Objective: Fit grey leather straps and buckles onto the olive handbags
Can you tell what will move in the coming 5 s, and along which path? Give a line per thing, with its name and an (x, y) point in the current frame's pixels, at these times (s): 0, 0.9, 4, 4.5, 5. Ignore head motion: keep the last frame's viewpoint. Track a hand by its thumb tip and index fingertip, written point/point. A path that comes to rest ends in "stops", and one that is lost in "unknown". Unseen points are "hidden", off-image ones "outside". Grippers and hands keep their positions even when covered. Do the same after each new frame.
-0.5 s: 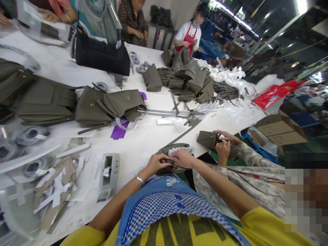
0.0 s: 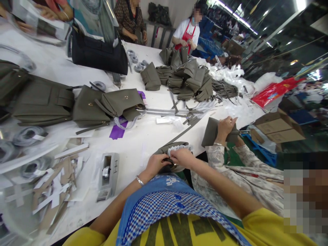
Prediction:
olive handbag: (172, 156) (171, 156) hidden (200, 158) (185, 162)
plastic-wrapped grey leather strap: (177, 148) (179, 148) hidden (197, 153) (180, 148)

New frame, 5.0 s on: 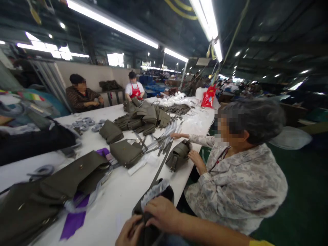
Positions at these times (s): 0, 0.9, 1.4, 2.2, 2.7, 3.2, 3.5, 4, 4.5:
olive handbag: (153, 213) (153, 202) (153, 202) (153, 204) (150, 209) (150, 214) (151, 216) (150, 220) (152, 218)
plastic-wrapped grey leather strap: (154, 191) (153, 192) (156, 184) (157, 184) (157, 176) (158, 179) (160, 182) (156, 188) (158, 186)
left hand: (146, 220)/(143, 216) (137, 225)/(136, 225) outside (147, 224)/(149, 216) (147, 211)/(150, 200) (150, 208)/(154, 213) (152, 207)/(153, 203) (148, 213)/(147, 199) (147, 208)/(152, 205)
right hand: (146, 228)/(143, 216) (150, 206)/(152, 205) (160, 183)/(157, 179) (151, 189)/(146, 195) (156, 174)/(155, 177) (158, 182)/(154, 185) (154, 196)/(149, 198) (147, 222)/(143, 212) (148, 216)/(144, 217)

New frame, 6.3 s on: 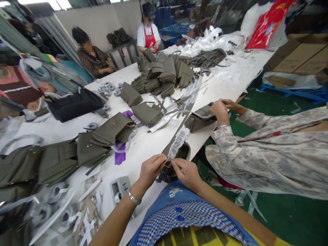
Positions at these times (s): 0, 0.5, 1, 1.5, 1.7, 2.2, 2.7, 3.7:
olive handbag: (174, 164) (173, 163) (173, 159) (165, 162) (163, 167) (164, 166) stops
plastic-wrapped grey leather strap: (177, 142) (175, 143) (178, 150) (177, 134) (173, 136) (176, 138) (176, 137) (179, 138)
left hand: (165, 163)/(168, 160) (163, 163)/(166, 162) (164, 172)/(165, 172) (162, 169)/(161, 165) (162, 165)/(162, 161) (163, 164)/(164, 161) (164, 161)/(166, 160) (163, 158)/(165, 156)
right hand: (173, 163)/(170, 166) (165, 166)/(165, 172) (165, 179)/(165, 175) (167, 155)/(172, 162) (166, 158)/(167, 160) (167, 164)/(165, 160) (167, 163)/(165, 161) (169, 157)/(168, 161)

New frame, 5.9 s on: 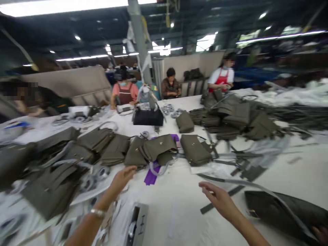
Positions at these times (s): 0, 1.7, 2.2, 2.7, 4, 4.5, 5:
olive handbag: (195, 150) (185, 217) hidden hidden (181, 212) (185, 210) (185, 210)
plastic-wrapped grey leather strap: hidden (205, 153) (204, 155) (200, 155) (191, 191) (195, 195) (195, 196)
left hand: (137, 171)/(138, 168) (183, 215)/(189, 208) unknown
right hand: (205, 190)/(201, 187) (205, 191)/(201, 196) (210, 160)/(209, 158) (207, 158)/(208, 158) (199, 218)/(195, 198) (209, 224)/(204, 202) (209, 230)/(204, 214)

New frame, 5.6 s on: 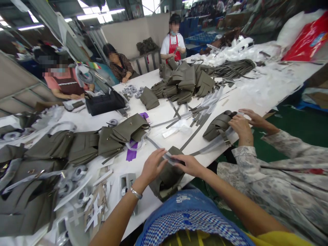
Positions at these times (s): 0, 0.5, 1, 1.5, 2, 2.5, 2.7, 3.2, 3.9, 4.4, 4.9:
olive handbag: (167, 175) (169, 171) (169, 168) (170, 167) (174, 169) (174, 169) (174, 169) (174, 169) (179, 165) stops
plastic-wrapped grey leather strap: (163, 153) (160, 151) (141, 144) (158, 156) (162, 161) (162, 157) (170, 156) (179, 154) (174, 153) (172, 159) (172, 160)
left hand: (166, 161)/(168, 153) (161, 149)/(161, 155) (141, 144)/(140, 148) (158, 154)/(157, 159) (160, 157)/(157, 166) (160, 155)/(159, 163) (171, 154)/(172, 155) (177, 158)/(181, 154) (175, 164)/(181, 156) (173, 162)/(174, 158) (173, 163)/(172, 159)
right hand: (175, 165)/(171, 157) (192, 180)/(185, 162) (178, 149)/(173, 150) (179, 151)/(178, 153) (194, 147)/(193, 150) (195, 144)/(194, 147) (188, 147)/(186, 151) (192, 152)/(187, 151) (192, 164)/(189, 158) (196, 157)/(193, 153) (196, 159)/(192, 154)

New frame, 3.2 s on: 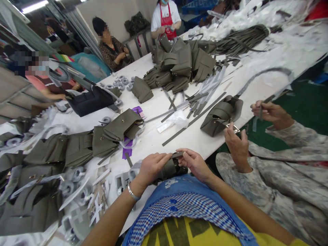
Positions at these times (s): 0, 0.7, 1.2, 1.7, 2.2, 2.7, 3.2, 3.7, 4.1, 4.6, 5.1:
plastic-wrapped grey leather strap: (165, 159) (158, 159) (160, 162) (160, 162) (164, 167) (151, 168) (144, 168) (138, 168) (140, 168) (139, 170) (138, 172)
left hand: (166, 161)/(172, 155) (164, 168)/(171, 159) (165, 163)/(166, 157) (164, 164)/(164, 159) (167, 166)/(167, 170) (178, 162)/(176, 169) (175, 161)/(174, 169) (178, 162)/(174, 167) (178, 162)/(176, 164) (176, 162)/(173, 166) (177, 162)/(174, 166)
right hand: (183, 154)/(177, 151) (183, 167)/(180, 160) (189, 156)/(187, 150) (189, 158)/(186, 151) (190, 155)/(191, 164) (184, 157)/(183, 167) (186, 166)/(183, 160) (181, 167)/(179, 161) (181, 166)/(180, 162) (179, 167)/(177, 163) (179, 167)/(177, 163)

